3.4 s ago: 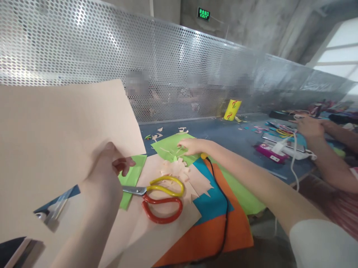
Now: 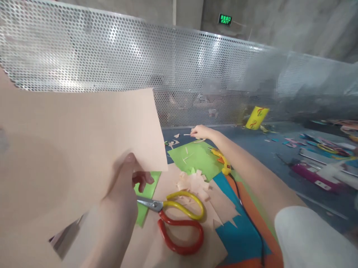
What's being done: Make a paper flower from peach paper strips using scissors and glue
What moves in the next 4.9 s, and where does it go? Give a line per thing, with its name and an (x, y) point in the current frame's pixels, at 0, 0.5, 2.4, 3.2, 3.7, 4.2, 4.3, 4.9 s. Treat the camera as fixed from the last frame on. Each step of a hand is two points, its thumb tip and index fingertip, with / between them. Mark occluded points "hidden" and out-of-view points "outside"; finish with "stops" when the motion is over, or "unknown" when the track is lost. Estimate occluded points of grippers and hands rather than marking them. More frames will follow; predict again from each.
large peach paper sheet with round cutout: (76, 153) (92, 144) (111, 133) (115, 149) (122, 145) (127, 141) (121, 142) (142, 145)
peach paper flower: (193, 185) (193, 185) (193, 185) (195, 181) (200, 152) (207, 149) (205, 156) (212, 167)
thin peach paper scrap: (187, 135) (196, 136) stops
left hand: (138, 156)/(146, 170) (134, 156)/(139, 167) (136, 158)/(141, 169) (152, 158)/(153, 158) unknown
right hand: (190, 137)/(190, 135) (186, 160)/(187, 161) unknown

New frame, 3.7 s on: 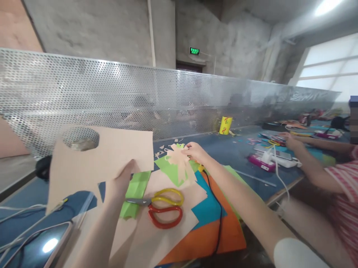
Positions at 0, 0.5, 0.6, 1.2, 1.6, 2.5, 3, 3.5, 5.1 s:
large peach paper sheet with round cutout: (117, 158) (121, 154) (116, 156) (133, 156) (136, 159) (116, 152) (100, 151) (109, 152) (71, 197)
red and yellow scissors: (159, 206) (159, 206) (159, 206) (159, 206) (159, 206) (159, 208) (160, 208) (178, 173) (173, 189)
peach paper flower: (178, 156) (183, 154) (182, 159) (182, 164) (183, 168) stops
right hand: (181, 151)/(185, 149) (186, 151)/(189, 149) (186, 154)/(187, 152) (169, 165)/(169, 158) (164, 170)/(166, 169) (167, 216)/(168, 203) (170, 212)/(167, 207) (168, 172)/(172, 170) (164, 195)/(171, 187)

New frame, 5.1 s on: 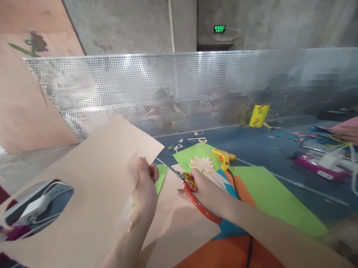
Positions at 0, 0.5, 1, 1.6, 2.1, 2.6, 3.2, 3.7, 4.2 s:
large peach paper sheet with round cutout: (92, 186) (93, 184) (103, 188) (105, 186) (105, 185) (112, 183) (112, 186) (112, 186) (116, 184)
red and yellow scissors: (190, 188) (191, 186) (194, 186) (194, 184) (194, 185) (195, 182) (193, 185) (193, 184) hidden
left hand: (142, 158)/(153, 170) (142, 157)/(153, 170) (153, 159)/(163, 178) (155, 160)/(163, 180) (155, 160)/(163, 179) (150, 159)/(155, 178) (155, 159)/(160, 179) stops
right hand: (180, 193)/(189, 185) (179, 191)/(190, 187) (182, 190)/(192, 186) (183, 189)/(192, 186) (182, 190)/(192, 185) (184, 185)/(193, 183) (182, 190)/(193, 187) (182, 188)/(193, 186) unknown

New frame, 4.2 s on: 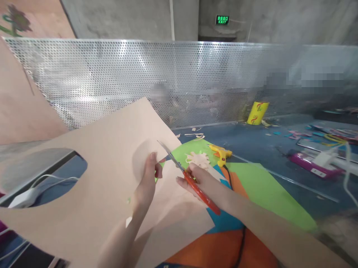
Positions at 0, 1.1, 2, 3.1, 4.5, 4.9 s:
large peach paper sheet with round cutout: (105, 179) (113, 176) (117, 176) (123, 178) (133, 178) (136, 178)
left hand: (152, 153)/(156, 175) (156, 154)/(158, 176) (162, 153)/(163, 176) (169, 155)/(166, 179) (175, 160)/(171, 184) (176, 162)/(174, 185)

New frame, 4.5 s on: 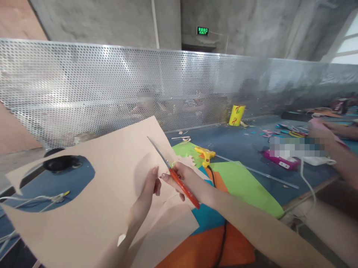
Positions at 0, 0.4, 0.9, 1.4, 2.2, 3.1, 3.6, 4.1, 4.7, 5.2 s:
large peach paper sheet with round cutout: (109, 190) (113, 189) (121, 190) (123, 190) (129, 189) (113, 206) (119, 204) stops
red and yellow scissors: (175, 176) (176, 174) (178, 171) (180, 168) (184, 165) (186, 156) (201, 143) (200, 141) (203, 139) (193, 149)
rectangular peach paper strip: hidden hidden hidden hidden (180, 144) (178, 164) (179, 161) (176, 150) (182, 159) (174, 170)
left hand: (157, 167)/(154, 191) (160, 168)/(157, 192) (165, 171)/(167, 191) (168, 171)/(167, 194) (174, 173)/(166, 202) (137, 200)/(127, 214) (184, 192)/(179, 183) (163, 155)/(167, 153) (179, 173)/(169, 179) (173, 174)/(170, 184)
right hand: (164, 178)/(171, 177) (164, 176)/(171, 176) (166, 174)/(173, 174) (164, 170)/(174, 172) (169, 162)/(179, 167) (176, 152)/(180, 157) (194, 136)/(198, 143) (190, 139)/(197, 140) (188, 144)/(198, 136) (178, 157)/(185, 148)

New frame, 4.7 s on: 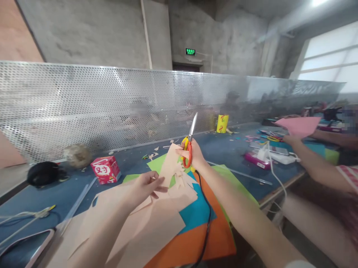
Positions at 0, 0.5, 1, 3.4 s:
red and yellow scissors: (189, 145) (179, 154) (170, 166) hidden
rectangular peach paper strip: (169, 165) (163, 174) (144, 164) (150, 178)
left hand: (167, 177)/(158, 184) (162, 178)/(158, 188) (148, 169)/(145, 170) (138, 167)/(137, 183)
right hand: (175, 151)/(184, 143) (165, 162)/(173, 154) (158, 179)/(166, 166) unknown

